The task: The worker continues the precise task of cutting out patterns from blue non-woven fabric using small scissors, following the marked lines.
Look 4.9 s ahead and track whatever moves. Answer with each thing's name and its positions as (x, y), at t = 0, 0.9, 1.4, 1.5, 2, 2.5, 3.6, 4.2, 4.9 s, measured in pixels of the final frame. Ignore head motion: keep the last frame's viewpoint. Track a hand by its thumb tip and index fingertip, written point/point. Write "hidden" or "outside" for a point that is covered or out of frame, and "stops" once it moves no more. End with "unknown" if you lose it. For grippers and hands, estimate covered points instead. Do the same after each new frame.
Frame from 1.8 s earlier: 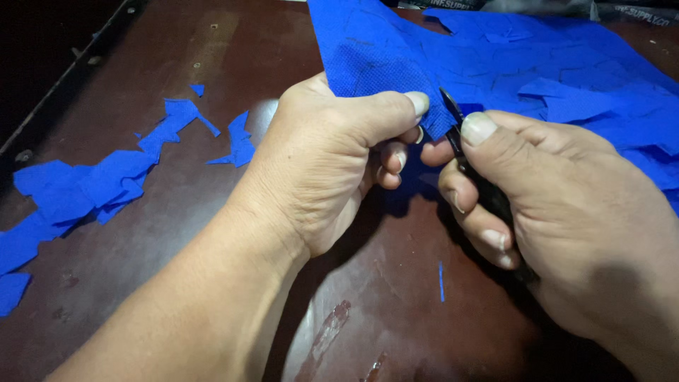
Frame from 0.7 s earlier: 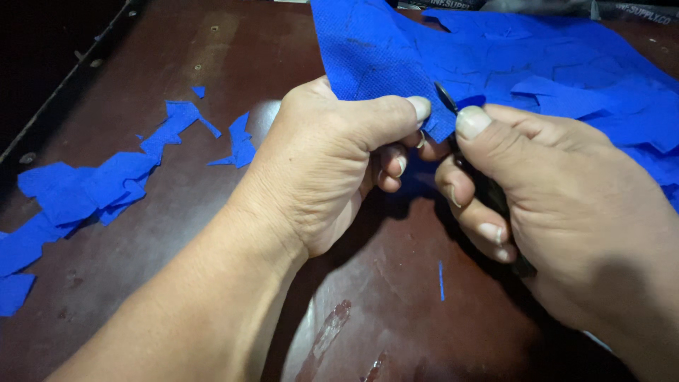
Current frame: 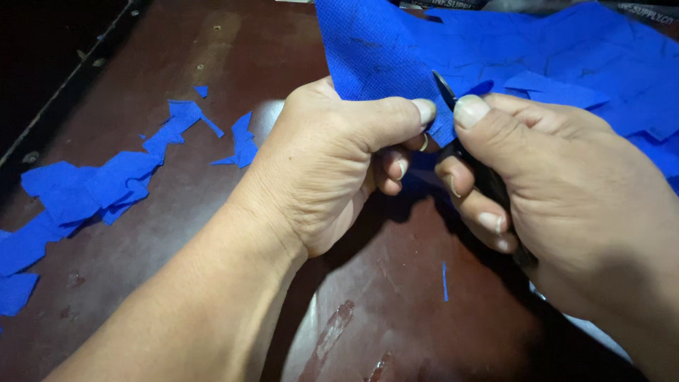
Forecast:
black thread snips: (483, 175) (482, 175) (482, 177) (482, 174) (493, 184) (546, 92) (525, 154) (496, 166) (516, 165)
large blue fabric sheet: (509, 66) (514, 64) (512, 67) (513, 68) (528, 69) (508, 102) (597, 62) (596, 73) (595, 62)
left hand: (428, 116)/(414, 117) (417, 75)/(411, 94) (418, 84)/(412, 100) (420, 90)/(410, 104) (423, 100)/(417, 98) (418, 103)/(414, 93) (423, 79)/(414, 77) (404, 58)/(405, 67) (395, 42)/(393, 57)
right hand: (457, 102)/(454, 166) (455, 96)/(449, 180) (456, 96)/(451, 178) (455, 91)/(454, 177) (468, 106)/(454, 193) (547, 17)/(497, 53) (500, 81)/(462, 121) (482, 103)/(435, 142) (482, 100)/(443, 153)

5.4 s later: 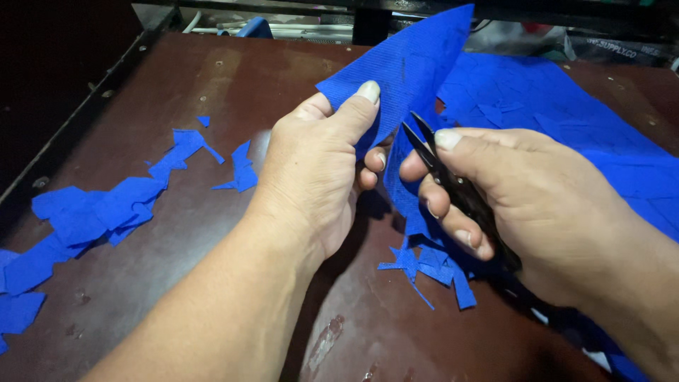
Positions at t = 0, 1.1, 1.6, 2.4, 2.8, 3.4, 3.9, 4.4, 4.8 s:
black thread snips: (462, 191) (446, 192) (445, 194) (439, 193) (439, 193) (439, 192) (439, 188) (439, 185) (440, 181)
large blue fabric sheet: (525, 119) (519, 119) (515, 124) (511, 128) (517, 125) (524, 130) (525, 133) (527, 133) (531, 130)
left hand: (377, 85)/(381, 99) (377, 92)/(368, 111) (375, 108)/(366, 107) (382, 108)/(371, 111) (380, 99)/(369, 124) (387, 104)/(380, 134) (395, 110)/(387, 136) (400, 111)/(386, 135) (394, 108)/(393, 128)
right hand: (441, 135)/(405, 174) (426, 137)/(395, 173) (425, 139)/(394, 175) (419, 136)/(386, 175) (413, 138)/(392, 179) (415, 135)/(402, 172) (415, 130)/(404, 169) (416, 127)/(420, 177) (418, 123)/(418, 171)

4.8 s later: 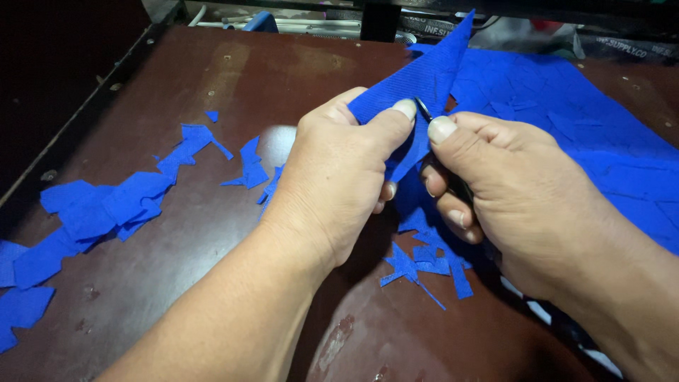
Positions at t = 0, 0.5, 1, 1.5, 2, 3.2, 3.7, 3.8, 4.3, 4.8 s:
black thread snips: (454, 180) (454, 178) (463, 178) (469, 175) (487, 189) (471, 160) (470, 149) (474, 144) stops
large blue fabric sheet: (557, 129) (562, 130) (566, 133) (568, 126) (513, 220) stops
small blue fabric pattern piece: hidden hidden hidden (389, 116) (373, 102) (387, 111) (373, 94) (375, 95) (378, 100) (377, 101)
left hand: (409, 105)/(408, 126) (419, 107)/(412, 130) (417, 124)/(397, 138) (403, 121)/(417, 124) (393, 121)/(397, 117) (379, 87)/(388, 125) (396, 117)/(401, 115) (398, 123)/(401, 114) (398, 131)/(406, 120) (395, 128)/(401, 122)
right hand: (432, 121)/(432, 170) (434, 122)/(434, 163) (436, 121)/(435, 166) (454, 119)/(433, 153) (467, 131)/(435, 170) (434, 113)/(447, 185) (433, 100)/(428, 150) (438, 90)/(421, 143) (436, 96)/(417, 148) (437, 96)/(415, 151)

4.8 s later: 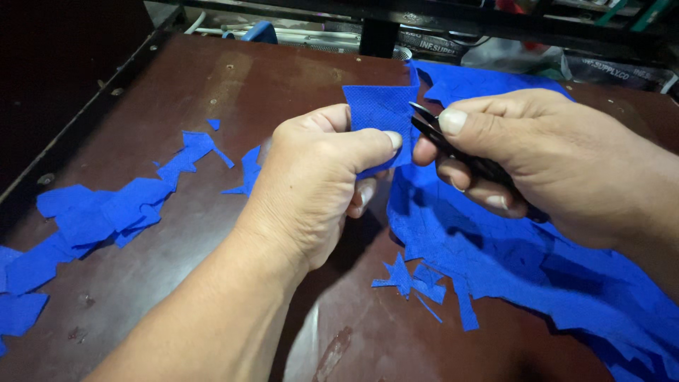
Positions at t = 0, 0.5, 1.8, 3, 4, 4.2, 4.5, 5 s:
black thread snips: (475, 163) (467, 167) (455, 163) (442, 157) (497, 164) (482, 190) (467, 184) (449, 197)
small blue fabric pattern piece: (382, 117) (383, 119) (389, 125) (402, 153) (392, 121) (382, 111) (381, 110) (382, 116)
left hand: (399, 144)/(404, 137) (399, 141)/(409, 144) (398, 151)/(399, 155) (402, 146)/(367, 165) (402, 135)/(389, 143) (378, 113)/(373, 122) (384, 123)/(375, 127) (395, 137)/(388, 135)
right hand: (438, 114)/(416, 165) (431, 123)/(431, 174) (422, 130)/(445, 180) (411, 128)/(425, 169) (446, 131)/(459, 134) (476, 121)/(424, 156) (446, 116)/(413, 150) (431, 145)/(400, 172)

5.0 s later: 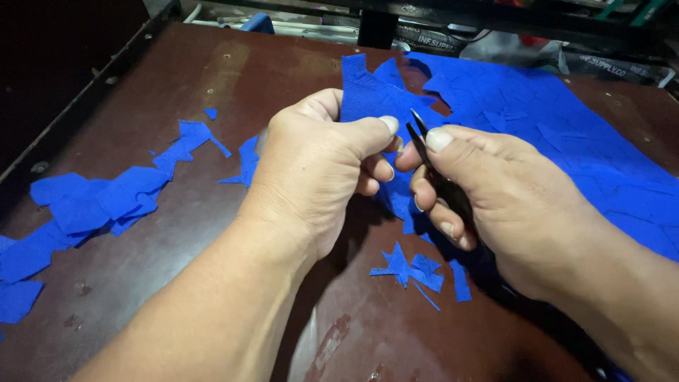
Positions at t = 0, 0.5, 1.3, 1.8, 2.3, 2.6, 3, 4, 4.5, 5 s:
black thread snips: (447, 186) (445, 186) (451, 187) (449, 170) (447, 177) (446, 177) (447, 179) (448, 179) (447, 181) (452, 188)
small blue fabric pattern piece: (380, 103) (382, 107) (369, 83) (379, 89) (379, 95) (384, 101) (387, 100) (393, 105) (396, 109) (400, 115)
left hand: (393, 124)/(386, 123) (382, 138)/(384, 130) (376, 111)/(380, 95) (384, 109)/(382, 101) (383, 122)/(382, 114) (390, 122)/(387, 116) (390, 122)/(384, 117) (395, 134)/(390, 122) (402, 139)/(397, 124) (385, 122)/(386, 108)
right hand: (429, 133)/(398, 161) (427, 136)/(404, 164) (438, 130)/(393, 150) (431, 112)/(406, 147) (430, 122)/(404, 159) (424, 125)/(404, 159) (424, 128)/(408, 159) (425, 127)/(411, 162) (425, 128)/(421, 170) (431, 141)/(412, 172)

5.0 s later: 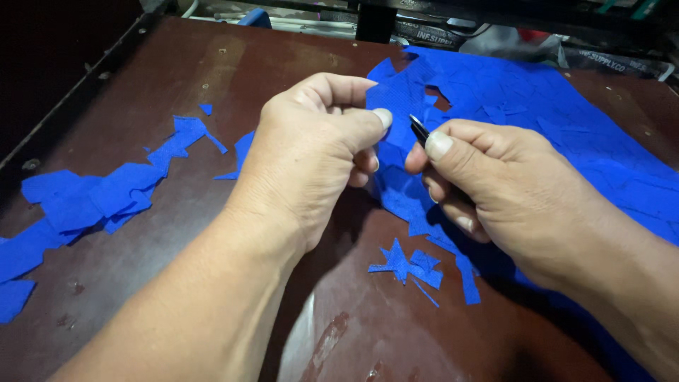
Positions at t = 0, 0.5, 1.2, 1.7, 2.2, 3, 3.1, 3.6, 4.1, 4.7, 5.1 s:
left hand: (384, 116)/(384, 101) (385, 117)/(384, 118) (386, 114)/(379, 122) (395, 119)/(380, 122) (395, 115)/(381, 108) (399, 126)/(390, 117) (397, 123)/(389, 116) (402, 122)/(391, 115) (406, 120)/(397, 116) (408, 115)/(402, 129) (410, 117)/(392, 136)
right hand: (431, 136)/(411, 168) (429, 137)/(407, 171) (425, 146)/(408, 178) (425, 144)/(411, 179) (432, 134)/(422, 173) (438, 133)/(432, 173) (438, 131)/(423, 169) (434, 135)/(432, 183) (434, 135)/(433, 181) (429, 141)/(432, 179) (435, 137)/(438, 187)

